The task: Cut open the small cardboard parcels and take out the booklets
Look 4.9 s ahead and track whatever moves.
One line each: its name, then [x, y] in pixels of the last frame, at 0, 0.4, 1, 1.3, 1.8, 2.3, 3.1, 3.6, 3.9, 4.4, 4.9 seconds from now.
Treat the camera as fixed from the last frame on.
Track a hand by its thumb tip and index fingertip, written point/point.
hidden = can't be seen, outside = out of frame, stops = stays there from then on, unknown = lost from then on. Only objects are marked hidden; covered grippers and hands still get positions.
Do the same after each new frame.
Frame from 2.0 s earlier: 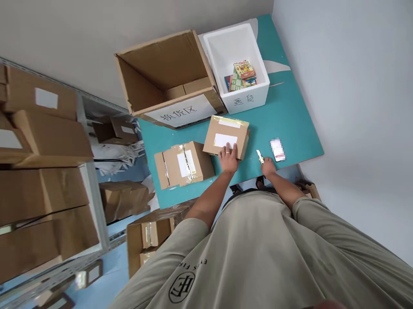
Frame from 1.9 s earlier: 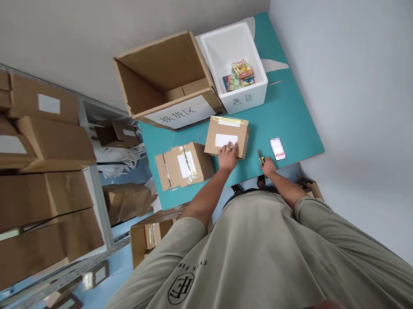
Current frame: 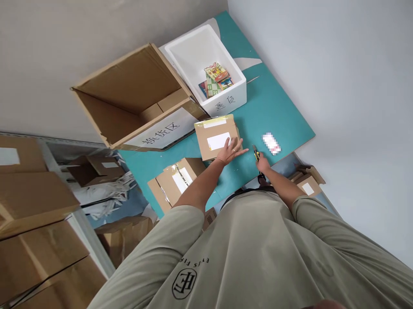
small cardboard parcel with yellow tape: [217, 137] [218, 137] [223, 157] [222, 156] [223, 159] [225, 160] [221, 163] stops
yellow and black utility knife: [257, 157] [258, 156] [258, 154] [258, 154] [258, 154] [258, 154] [250, 161] [249, 158] [252, 158] [255, 159] [255, 156]
left hand: [238, 157]/[249, 147] [241, 154]/[245, 138] [228, 154]/[234, 136] [232, 148]/[233, 140] [231, 147]/[233, 144] [234, 150]/[231, 141] [230, 158]/[228, 152] [230, 158]/[228, 152] [231, 159]/[230, 152] [231, 157]/[230, 151] [231, 156]/[229, 148]
right hand: [256, 161]/[259, 153] [261, 162]/[261, 151] [234, 153]/[236, 144] [233, 151]/[234, 147] [236, 149]/[236, 152] [251, 156]/[254, 151] [249, 164]/[246, 156] [248, 162]/[244, 153] [248, 161]/[246, 154] [253, 161]/[248, 154] [255, 159]/[249, 151]

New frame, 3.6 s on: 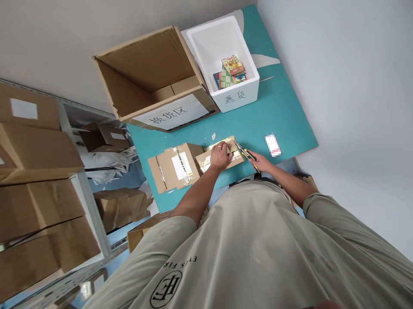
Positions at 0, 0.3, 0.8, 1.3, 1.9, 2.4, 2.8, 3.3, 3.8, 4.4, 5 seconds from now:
small cardboard parcel with yellow tape: [221, 156] [221, 156] [221, 156] [221, 155] [221, 155] [222, 155] [222, 155] [224, 156] [224, 155] [224, 156] [229, 151]
yellow and black utility knife: [248, 156] [250, 157] [253, 158] [254, 155] [250, 152] [248, 149] [248, 145] [247, 149] [249, 149] [249, 151] [255, 146]
left hand: [229, 152]/[229, 146] [231, 153]/[231, 147] [231, 152]/[231, 146] [231, 150]/[231, 143] [223, 152]/[226, 142] [224, 153]/[222, 147] [225, 153]/[224, 148] [227, 156]/[227, 151] [227, 155]/[228, 151] [225, 147]/[226, 147] [221, 155]/[220, 145]
right hand: [246, 160]/[244, 151] [247, 159]/[246, 151] [251, 160]/[247, 152] [254, 158]/[249, 150] [251, 156]/[248, 148] [247, 150]/[244, 144] [248, 148]/[245, 143] [248, 151]/[246, 146] [250, 152]/[249, 149] [251, 153]/[249, 150] [258, 146]/[257, 141]

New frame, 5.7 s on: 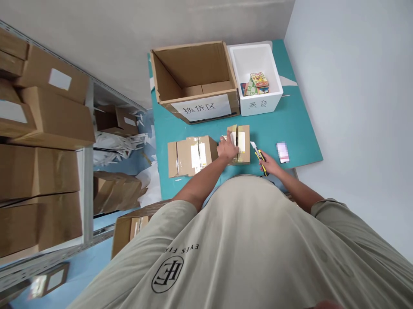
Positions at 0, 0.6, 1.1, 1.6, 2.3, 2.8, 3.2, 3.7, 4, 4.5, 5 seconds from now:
yellow and black utility knife: [259, 157] [251, 160] [256, 166] [266, 173] [259, 167] [258, 163] [258, 161] [259, 162] [259, 160] [260, 162] [261, 164]
right hand: [257, 159]/[257, 150] [254, 168]/[252, 157] [260, 177]/[256, 161] [264, 178]/[267, 168] [257, 166]/[262, 159] [256, 162]/[260, 155] [256, 162]/[259, 155] [255, 163]/[261, 155] [257, 161]/[263, 153] [259, 165]/[261, 157] [260, 167]/[262, 159]

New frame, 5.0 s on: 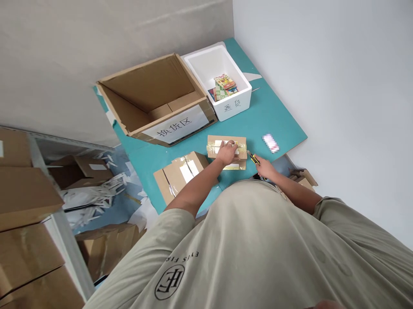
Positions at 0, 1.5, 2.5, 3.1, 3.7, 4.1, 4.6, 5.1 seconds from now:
small cardboard parcel with yellow tape: [227, 152] [228, 152] [227, 152] [228, 155] [226, 156] [223, 142] [227, 142] [227, 142]
yellow and black utility knife: [255, 160] [257, 158] [255, 159] [251, 159] [254, 155] [254, 151] [255, 154] [252, 155]
left hand: [238, 158]/[238, 148] [236, 159]/[237, 152] [235, 148]/[239, 140] [232, 146]/[236, 138] [217, 150]/[216, 141] [221, 145]/[210, 139] [234, 161]/[235, 151] [229, 155]/[234, 149]
right hand: [254, 162]/[254, 154] [255, 161]/[249, 156] [253, 158]/[254, 151] [248, 157]/[247, 150] [255, 156]/[251, 148] [252, 153]/[250, 142] [255, 160]/[252, 150] [253, 158]/[247, 150]

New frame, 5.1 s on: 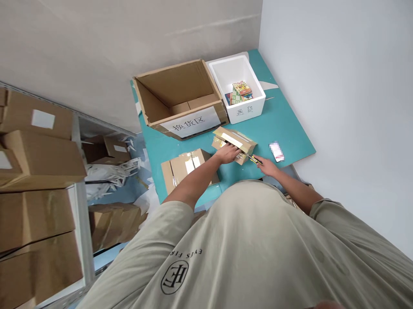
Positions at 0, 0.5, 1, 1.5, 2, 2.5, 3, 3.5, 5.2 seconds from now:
small cardboard parcel with yellow tape: [234, 145] [234, 146] [232, 150] [231, 151] stops
left hand: [234, 158]/[240, 153] [232, 162]/[239, 157] [232, 163]/[234, 156] [232, 158]/[232, 157] [231, 158]/[231, 158] [231, 158]/[229, 158] [228, 159]/[227, 159] [229, 159]/[228, 159] [228, 157]/[229, 157]
right hand: [257, 164]/[252, 156] [256, 163]/[250, 157] [256, 165]/[251, 159] [256, 163]/[250, 157] [255, 165]/[249, 159] [255, 165]/[248, 159] [256, 162]/[249, 156] [250, 162]/[246, 157] [252, 166]/[248, 165]

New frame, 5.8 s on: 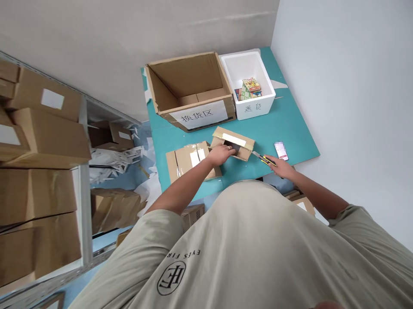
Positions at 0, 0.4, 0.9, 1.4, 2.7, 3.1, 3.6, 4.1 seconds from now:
small cardboard parcel with yellow tape: [233, 144] [231, 147] [232, 148] [232, 144] [235, 146] [235, 141] [231, 135] [229, 134]
yellow and black utility knife: [266, 160] [267, 163] [265, 161] [258, 174] stops
right hand: [268, 164]/[264, 156] [266, 164]/[267, 159] [266, 163]/[266, 161] [245, 146]/[244, 136] [259, 155]/[251, 154] [258, 154]/[250, 152] [263, 150]/[255, 148] [264, 144]/[255, 144]

